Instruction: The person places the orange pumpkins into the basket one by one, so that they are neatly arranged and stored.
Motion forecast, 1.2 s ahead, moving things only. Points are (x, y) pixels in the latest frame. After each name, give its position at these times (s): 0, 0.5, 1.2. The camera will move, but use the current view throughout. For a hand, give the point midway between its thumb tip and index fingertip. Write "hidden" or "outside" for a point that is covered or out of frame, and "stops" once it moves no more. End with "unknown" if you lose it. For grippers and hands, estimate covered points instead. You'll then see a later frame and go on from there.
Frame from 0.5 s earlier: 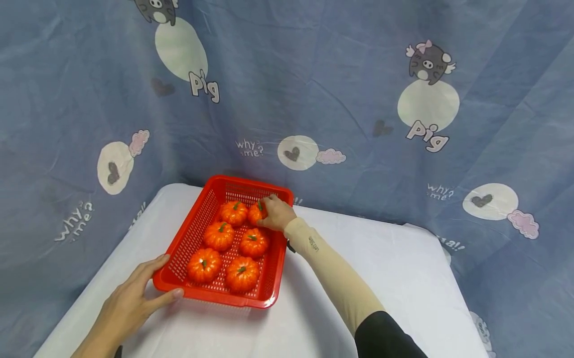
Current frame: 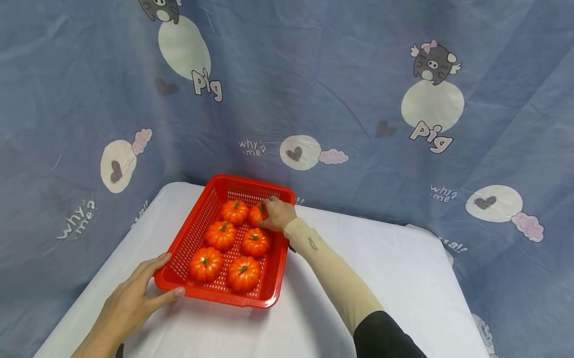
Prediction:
right hand: (252, 214) (251, 206) (283, 205)

